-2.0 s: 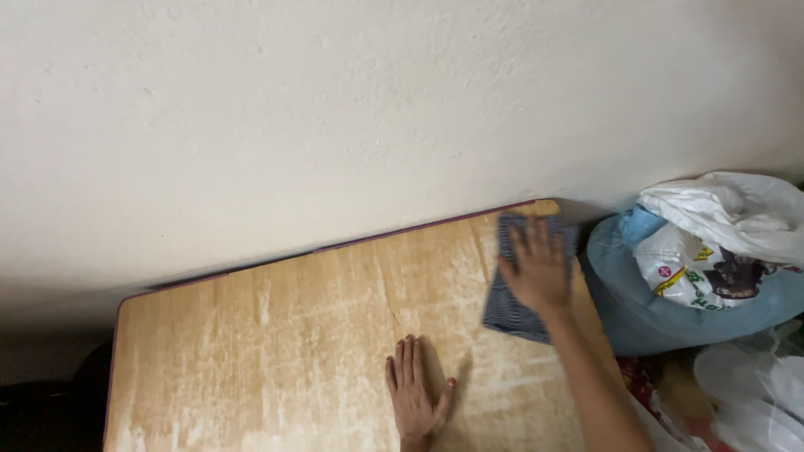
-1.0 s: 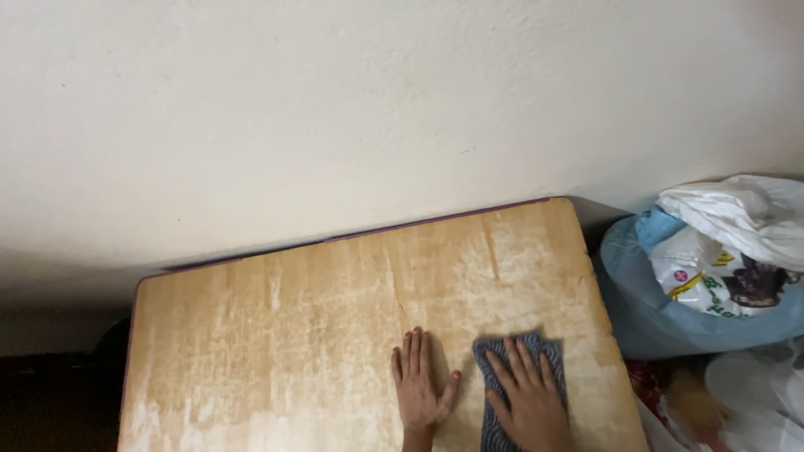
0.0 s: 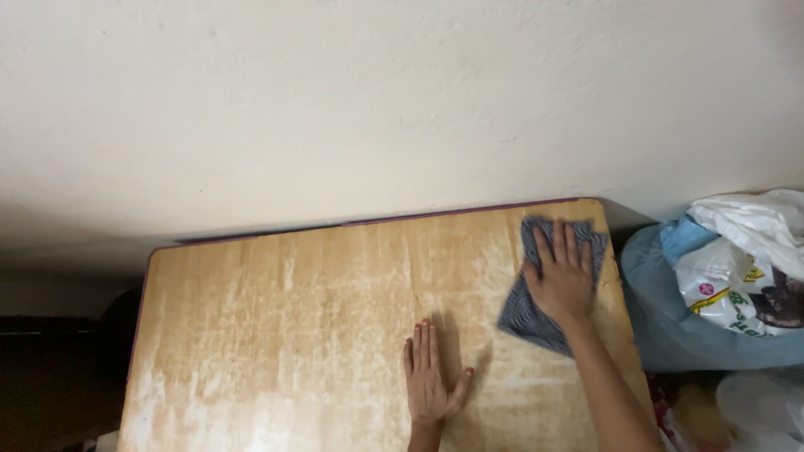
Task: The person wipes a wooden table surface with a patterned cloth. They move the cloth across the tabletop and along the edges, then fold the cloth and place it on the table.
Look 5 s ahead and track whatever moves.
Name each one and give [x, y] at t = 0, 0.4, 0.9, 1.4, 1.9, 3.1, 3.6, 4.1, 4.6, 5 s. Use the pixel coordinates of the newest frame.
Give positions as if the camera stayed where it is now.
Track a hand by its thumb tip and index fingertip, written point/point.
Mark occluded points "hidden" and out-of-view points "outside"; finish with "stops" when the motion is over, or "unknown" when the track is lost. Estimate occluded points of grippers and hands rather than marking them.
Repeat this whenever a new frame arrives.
dark blue patterned cloth: [554, 285] [450, 319] [456, 290] [533, 269] [527, 384] [468, 358] [555, 365] [260, 286] [331, 307] [400, 309]
left hand: [468, 368]/[427, 325] [470, 368]/[428, 325] [468, 369]/[424, 328] [468, 369]/[427, 326] [469, 365]/[434, 324] [469, 372]/[428, 328] [291, 389]/[267, 359] [237, 380]/[210, 352] [241, 380]/[218, 352] [247, 376]/[226, 349]
right hand: [525, 261]/[539, 226] [430, 316]/[411, 281] [425, 280]/[428, 247] [502, 248]/[515, 216] [494, 365]/[507, 326] [447, 347]/[448, 312] [533, 330]/[584, 320] [224, 276]/[255, 240] [303, 296]/[327, 260] [383, 285]/[406, 260]

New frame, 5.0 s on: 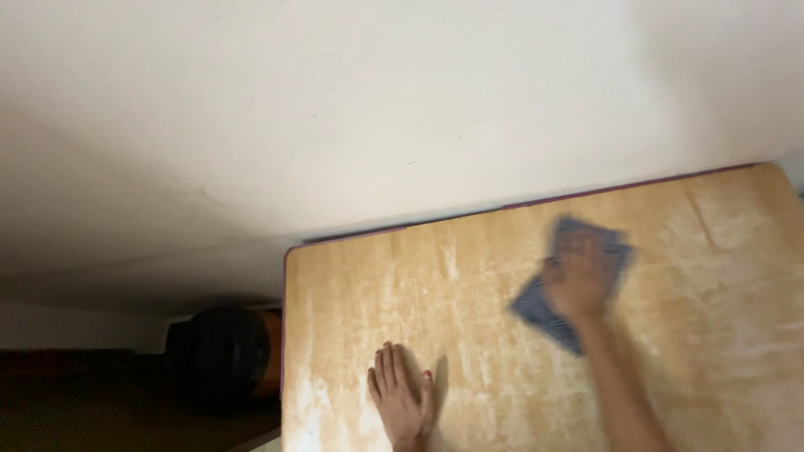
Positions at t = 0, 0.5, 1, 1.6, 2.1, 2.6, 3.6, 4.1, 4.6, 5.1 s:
dark blue patterned cloth: [573, 284] [539, 373] [455, 410] [611, 337] [601, 332] [554, 339] [596, 268] [766, 346] [691, 288] [626, 320]
left hand: [425, 370]/[393, 344] [426, 374]/[390, 343] [424, 377]/[403, 349] [541, 385]/[519, 347] [549, 385]/[520, 342] [556, 383]/[517, 338] [547, 368]/[509, 329] [539, 360]/[508, 328] [526, 361]/[507, 335] [531, 362]/[513, 336]
right hand: [548, 261]/[571, 233] [511, 363]/[515, 326] [431, 440]/[427, 390] [576, 316]/[607, 285] [568, 302]/[598, 274] [525, 328]/[529, 289] [569, 269]/[569, 236] [716, 333]/[738, 295] [662, 278]/[675, 244] [588, 308]/[601, 271]

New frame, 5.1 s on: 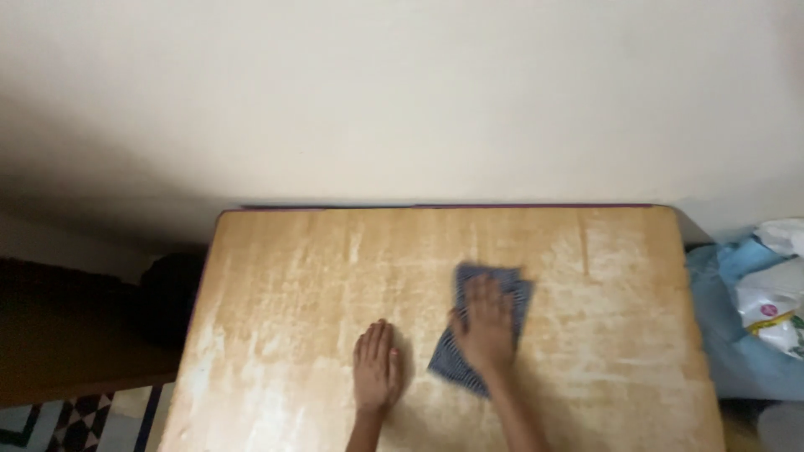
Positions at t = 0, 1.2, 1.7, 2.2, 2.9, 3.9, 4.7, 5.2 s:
dark blue patterned cloth: [482, 328] [373, 351] [361, 262] [232, 314] [382, 278] [494, 328] [534, 353] [264, 285]
left hand: [394, 349]/[387, 324] [264, 344]/[263, 326] [260, 348]/[245, 324] [257, 351]/[233, 332] [278, 345]/[256, 320] [283, 345]/[269, 321] [289, 346]/[261, 320] [277, 348]/[243, 324]
right hand: [453, 311]/[474, 280] [353, 342]/[370, 307] [341, 245]/[375, 226] [212, 326]/[196, 299] [362, 268]/[377, 243] [474, 299]/[515, 287] [520, 322]/[570, 324] [241, 293]/[248, 261]

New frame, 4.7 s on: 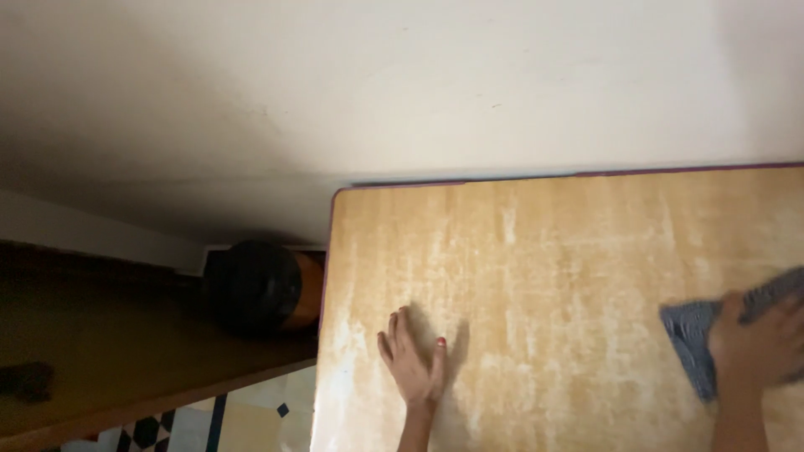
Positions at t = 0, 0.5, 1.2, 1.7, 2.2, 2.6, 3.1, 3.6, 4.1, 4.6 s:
dark blue patterned cloth: [747, 329] [389, 270] [397, 338] [639, 318] [453, 431] [578, 308] [469, 400] [525, 341] outside outside
left hand: [442, 338]/[403, 311] [436, 341]/[385, 316] [423, 362]/[384, 339] [398, 418]/[373, 399] [390, 426]/[364, 397] [396, 426]/[364, 397] [389, 428]/[351, 404] [400, 429]/[367, 399] outside outside
right hand: [727, 294]/[792, 292] [364, 280]/[366, 244] [377, 353]/[367, 317] [604, 294]/[645, 268] [426, 445]/[426, 394] [547, 288]/[579, 259] [439, 406]/[441, 360] [493, 327]/[516, 295] outside/[538, 418] outside/[442, 426]

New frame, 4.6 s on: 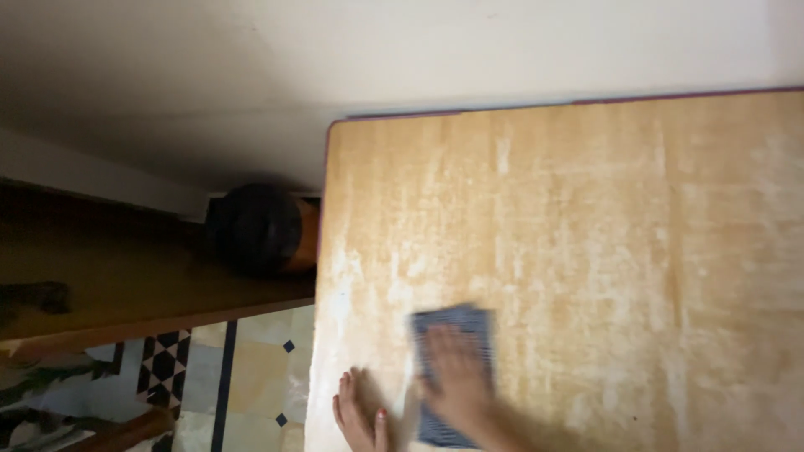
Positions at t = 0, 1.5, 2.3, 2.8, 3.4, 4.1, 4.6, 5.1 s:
dark blue patterned cloth: [455, 374] [791, 440] [563, 323] outside outside outside outside [531, 445]
left hand: [379, 408]/[351, 379] [587, 413]/[561, 379] [593, 427]/[547, 386] outside/[510, 451] outside/[466, 446] [475, 431]/[486, 428] [482, 434]/[492, 439] [451, 435]/[444, 437]
right hand: [421, 378]/[434, 334] [736, 427]/[771, 383] [530, 340]/[531, 283] [784, 434]/[794, 412] outside outside outside [524, 442]/[521, 435]

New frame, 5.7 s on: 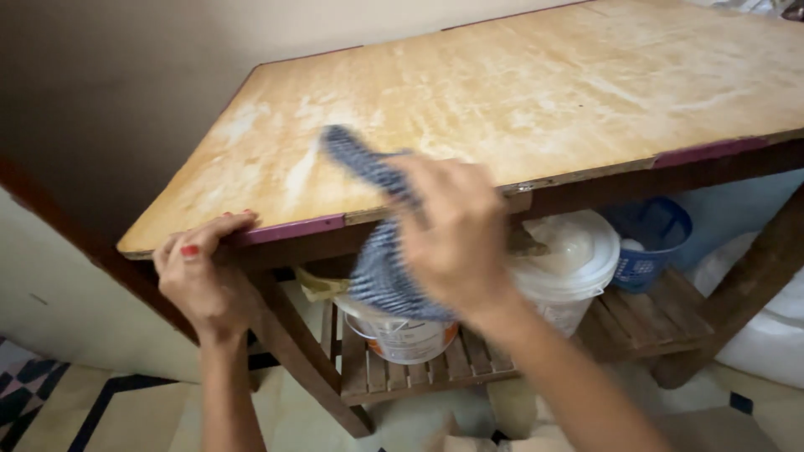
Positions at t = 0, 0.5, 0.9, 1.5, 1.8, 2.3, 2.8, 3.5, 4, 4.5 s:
dark blue patterned cloth: [400, 232] [337, 233] [260, 250] [264, 239] [417, 228] [357, 254] [337, 256] [708, 228] [662, 178] [687, 174]
left hand: [192, 244]/[244, 218] [163, 243]/[183, 195] [158, 247]/[148, 190] [134, 248]/[153, 189] [194, 230]/[219, 218] [218, 232]/[224, 219] [222, 231]/[223, 221] [438, 181]/[435, 191] [573, 189]/[581, 153] [573, 192]/[578, 155]
right hand: [386, 186]/[388, 164] [306, 233]/[286, 211] [228, 251]/[216, 221] [233, 245]/[210, 224] [397, 244]/[378, 241] [333, 275]/[301, 265] [321, 279]/[301, 266] [740, 191]/[733, 181] [677, 172]/[671, 130] [681, 174]/[685, 131]

